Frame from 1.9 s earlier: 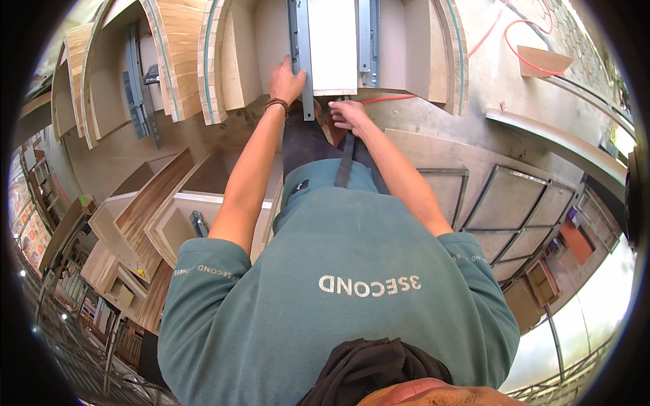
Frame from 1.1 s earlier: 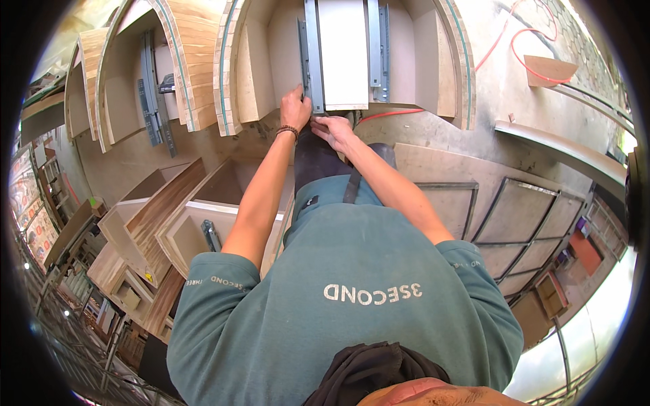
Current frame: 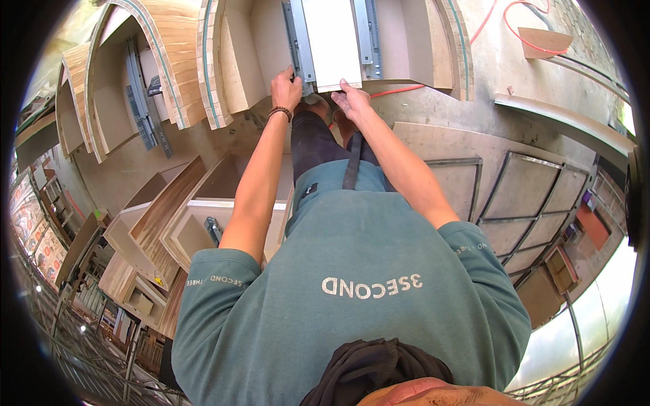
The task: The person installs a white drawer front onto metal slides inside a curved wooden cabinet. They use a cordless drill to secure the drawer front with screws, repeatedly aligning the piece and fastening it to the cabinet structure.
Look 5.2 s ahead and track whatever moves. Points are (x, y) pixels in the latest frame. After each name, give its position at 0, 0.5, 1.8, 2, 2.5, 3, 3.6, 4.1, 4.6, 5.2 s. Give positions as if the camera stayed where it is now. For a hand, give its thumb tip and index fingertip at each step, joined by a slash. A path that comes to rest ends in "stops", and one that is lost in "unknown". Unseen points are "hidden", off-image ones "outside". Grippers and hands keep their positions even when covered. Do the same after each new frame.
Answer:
metal drawer slide: (299, 43) (298, 40) (300, 35) (300, 35) (300, 35) (300, 33) (296, 25) (297, 33) stops
metal drawer slide: (367, 36) (367, 36) (367, 36) (367, 36) (367, 36) (367, 36) (367, 36) (365, 22) (366, 24) (364, 32)
left hand: (296, 77)/(295, 68) (294, 74)/(295, 62) (294, 66)/(293, 57) (294, 65)/(292, 56) (295, 63)/(292, 53) (297, 65)/(292, 53) (317, 75)/(301, 45) (328, 85)/(342, 52) (332, 89)/(342, 53) (333, 92)/(343, 52)
right hand: (340, 80)/(340, 86) (339, 80)/(339, 85) (340, 79)/(339, 87) (340, 79)/(340, 87) (340, 79)/(339, 87) (341, 79)/(339, 86) (358, 82)/(368, 85) (376, 62)/(379, 56) (378, 63)/(380, 56) (374, 60)/(377, 55)

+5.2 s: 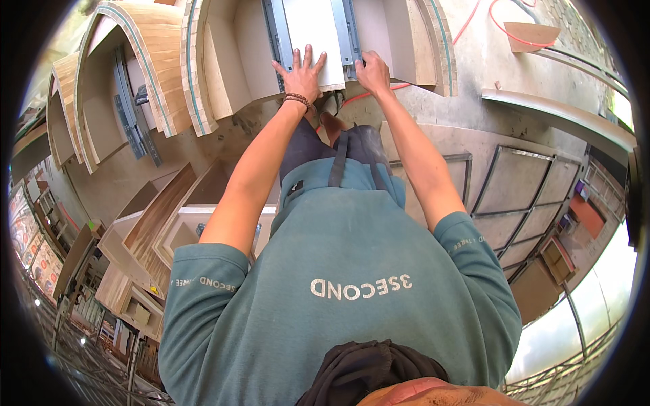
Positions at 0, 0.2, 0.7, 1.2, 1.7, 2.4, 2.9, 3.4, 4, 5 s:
right hand: (357, 61)/(360, 56) (357, 61)/(360, 56) (357, 60)/(359, 59) (358, 59)/(361, 60) (357, 57)/(362, 61) (356, 56)/(362, 62) (364, 109)/(369, 106) (358, 132)/(357, 144) (353, 140)/(343, 121) (359, 116)/(363, 122)

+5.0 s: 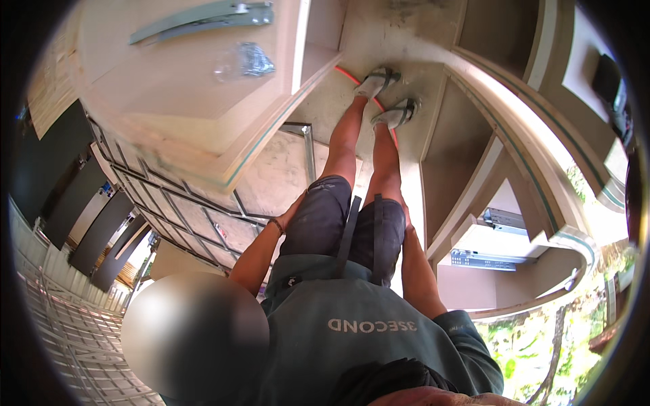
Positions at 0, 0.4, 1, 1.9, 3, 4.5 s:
left hand: (309, 189)/(325, 200) (336, 175)/(337, 168) (246, 37)/(247, 37) (248, 55)/(244, 56) (256, 47)/(261, 49) (372, 58)/(435, 39)
right hand: (398, 193)/(386, 187) (419, 211)/(414, 211) (456, 203)/(454, 183) unknown

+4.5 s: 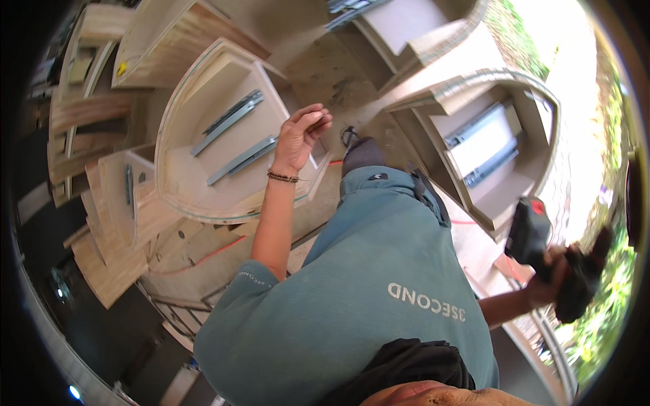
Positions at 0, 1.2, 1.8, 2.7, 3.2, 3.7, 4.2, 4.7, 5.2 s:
grey and red cordless drill: (559, 264) (481, 236) (475, 214) (465, 199) (466, 197) (470, 194) stops
small screw: hidden (489, 189) (473, 185) hidden hidden hidden hidden hidden hidden
left hand: (312, 115)/(318, 107) (494, 180)/(492, 180) (473, 180)/(473, 185) (453, 182)/(452, 185) (457, 177)/(457, 178) (492, 205)/(466, 189) (490, 204)/(468, 190) (489, 202)/(466, 188) (493, 201)/(468, 181)
right hand: (561, 262)/(568, 246) (478, 235)/(502, 221) (471, 214)/(492, 209) (464, 198)/(474, 198) (466, 197)/(472, 197) stops

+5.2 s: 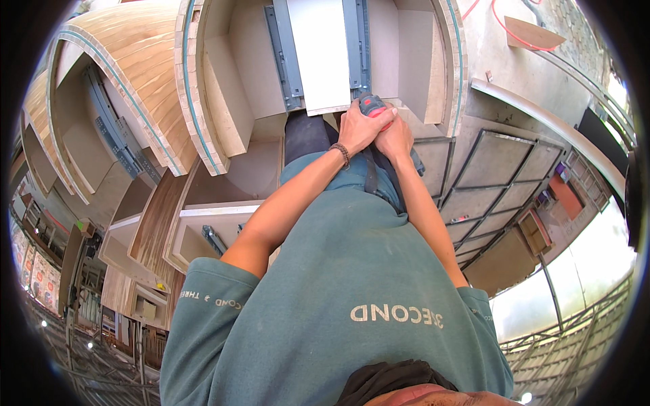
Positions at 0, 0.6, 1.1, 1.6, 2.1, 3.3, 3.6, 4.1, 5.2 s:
grey and red cordless drill: (373, 107) (379, 101) (345, 154) (334, 163) (344, 162) (364, 147) (362, 147) (319, 131) (310, 121)
small screw: hidden hidden hidden (308, 105) (319, 122) (341, 98) (336, 101) hidden hidden
left hand: (397, 112)/(358, 102) (384, 99)/(357, 96) (315, 105)/(318, 102) (306, 104)/(311, 103) (306, 103)/(324, 112) (286, 79)/(281, 68) (287, 78)/(281, 66) (290, 91)/(286, 82) (284, 95)/(280, 91)
right hand: (374, 117)/(381, 107) (376, 115)/(383, 98) (342, 167)/(350, 139) (332, 176)/(339, 148) (338, 172)/(350, 144) (355, 159)/(373, 131) (351, 159)/(368, 130) (322, 142)/(324, 114) (313, 132)/(316, 107)

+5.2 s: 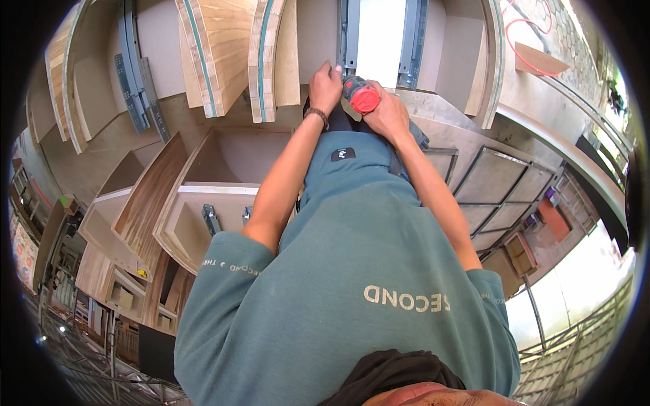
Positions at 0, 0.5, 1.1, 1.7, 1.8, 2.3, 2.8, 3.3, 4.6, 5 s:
grey and red cordless drill: (361, 94) (355, 87) (354, 89) (352, 87) (352, 86) (381, 110) (417, 176) (413, 185) (387, 195) (389, 189)
metal drawer slide: (348, 35) (353, 21) (353, 21) (353, 21) (353, 21) (353, 21) (344, 25) (347, 42) (337, 51) (337, 51)
metal drawer slide: (412, 43) (412, 43) (412, 43) (412, 43) (412, 43) (412, 43) (412, 43) (412, 43) (400, 38) (398, 49)
left hand: (336, 66)/(329, 64) (380, 87)/(347, 102) (377, 90)/(347, 103) (375, 87)/(348, 101) (374, 84)/(349, 98) (356, 32)/(345, 26) outside outside outside (406, 7)/(397, 5)
right hand: (362, 105)/(368, 83) (360, 108)/(367, 83) (361, 105)/(365, 85) (361, 101)/(364, 83) (361, 99)/(363, 81) (381, 121)/(389, 96) (408, 182)/(423, 171) (400, 189)/(410, 187) (376, 201)/(382, 199) (378, 194)/(388, 191)

